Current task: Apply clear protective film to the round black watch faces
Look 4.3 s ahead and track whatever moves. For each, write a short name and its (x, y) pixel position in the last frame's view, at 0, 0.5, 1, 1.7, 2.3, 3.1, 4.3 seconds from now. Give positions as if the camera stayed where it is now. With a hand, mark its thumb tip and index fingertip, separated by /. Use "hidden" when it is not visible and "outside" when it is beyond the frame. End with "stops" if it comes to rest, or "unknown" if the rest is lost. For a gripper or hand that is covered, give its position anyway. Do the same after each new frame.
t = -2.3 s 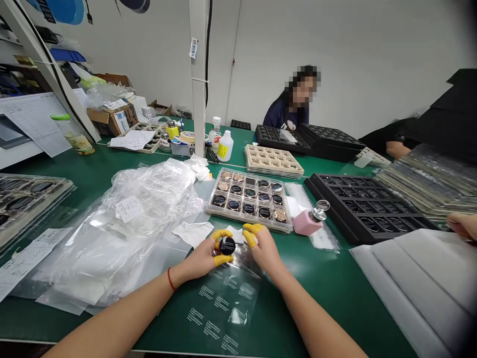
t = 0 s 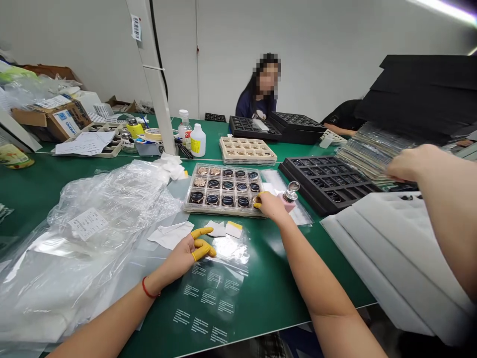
round black watch face with rose-gold back: (256, 203) (257, 200) (203, 245) (208, 247) (208, 245) (207, 242) (211, 247)
small white wiping cloth: (216, 229) (216, 229) (216, 229) (216, 229) (200, 251) (226, 236) (212, 228)
left hand: (213, 243)/(212, 228) (216, 254)/(219, 253) (216, 250)/(218, 234) (216, 259)/(217, 237) (215, 259)/(218, 240) (214, 252)/(211, 233) (218, 258)/(217, 235)
right hand: (258, 202)/(258, 201) (256, 204)/(261, 199) (214, 252)/(201, 249) (234, 232)/(230, 230) (207, 251)/(201, 256) (217, 230)/(213, 231) (217, 239)/(217, 241)

